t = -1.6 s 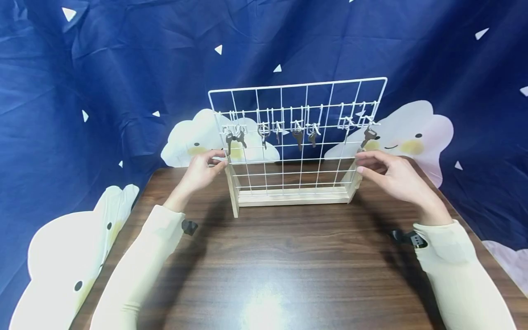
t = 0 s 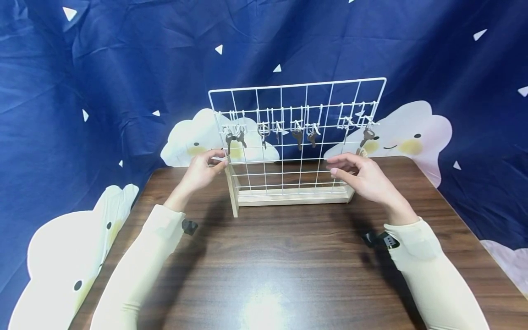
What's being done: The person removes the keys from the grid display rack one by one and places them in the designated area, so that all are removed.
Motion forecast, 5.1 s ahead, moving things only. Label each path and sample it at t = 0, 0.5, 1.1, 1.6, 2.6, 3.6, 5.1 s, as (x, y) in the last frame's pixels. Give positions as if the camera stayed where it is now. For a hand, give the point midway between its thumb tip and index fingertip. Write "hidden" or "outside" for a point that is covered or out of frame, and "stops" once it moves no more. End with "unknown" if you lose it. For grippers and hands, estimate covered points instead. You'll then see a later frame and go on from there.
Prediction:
right hand: (335, 166) (327, 167) (316, 167) (307, 167) (288, 165) (269, 163) (244, 154)

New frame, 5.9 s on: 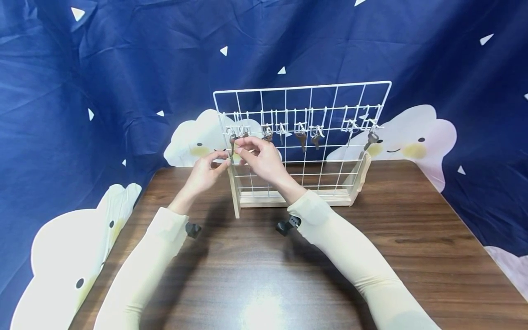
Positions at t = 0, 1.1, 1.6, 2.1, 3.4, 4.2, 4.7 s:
silver key with ring: (233, 143) (233, 144) (231, 147) (229, 148) (229, 155) (236, 172) (241, 178)
right hand: (241, 147) (239, 144) (239, 147) (238, 146) (237, 152) (246, 167) (250, 171)

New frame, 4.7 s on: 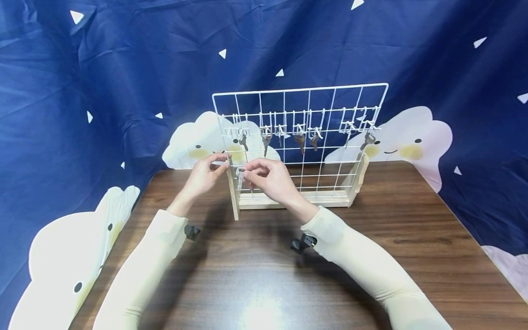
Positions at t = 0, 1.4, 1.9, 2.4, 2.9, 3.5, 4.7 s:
silver key with ring: (240, 180) (248, 203) (247, 214) (248, 222) (250, 231) (251, 237) (250, 237)
right hand: (249, 173) (258, 198) (257, 210) (257, 219) (259, 228) (261, 232) (264, 233)

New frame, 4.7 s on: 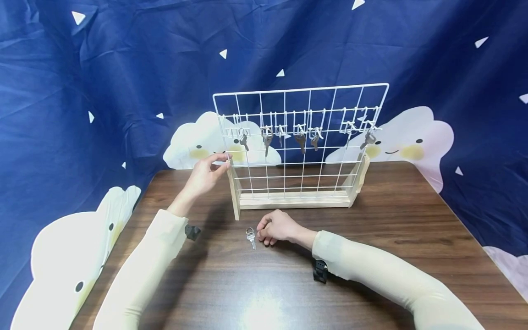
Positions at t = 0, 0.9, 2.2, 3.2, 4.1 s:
right hand: (265, 234) (263, 222) (258, 203) (253, 185) (250, 169)

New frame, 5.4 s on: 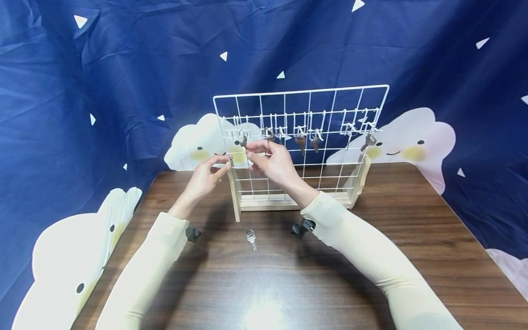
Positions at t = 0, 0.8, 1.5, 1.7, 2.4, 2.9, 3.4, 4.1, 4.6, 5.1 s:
silver key with ring: (244, 142) (243, 143) (243, 144) (243, 144) (241, 145) (242, 147) (243, 150) (243, 153) (243, 154) (245, 165)

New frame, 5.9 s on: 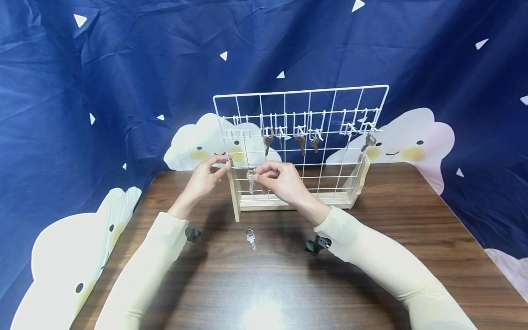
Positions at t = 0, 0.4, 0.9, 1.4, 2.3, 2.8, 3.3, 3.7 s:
silver key with ring: (251, 180) (254, 187) (257, 192) (257, 201) (258, 217) (260, 226) (262, 231) (264, 235)
right hand: (260, 176) (263, 182) (265, 188) (267, 196) (268, 214) (268, 222) (271, 227) (272, 230)

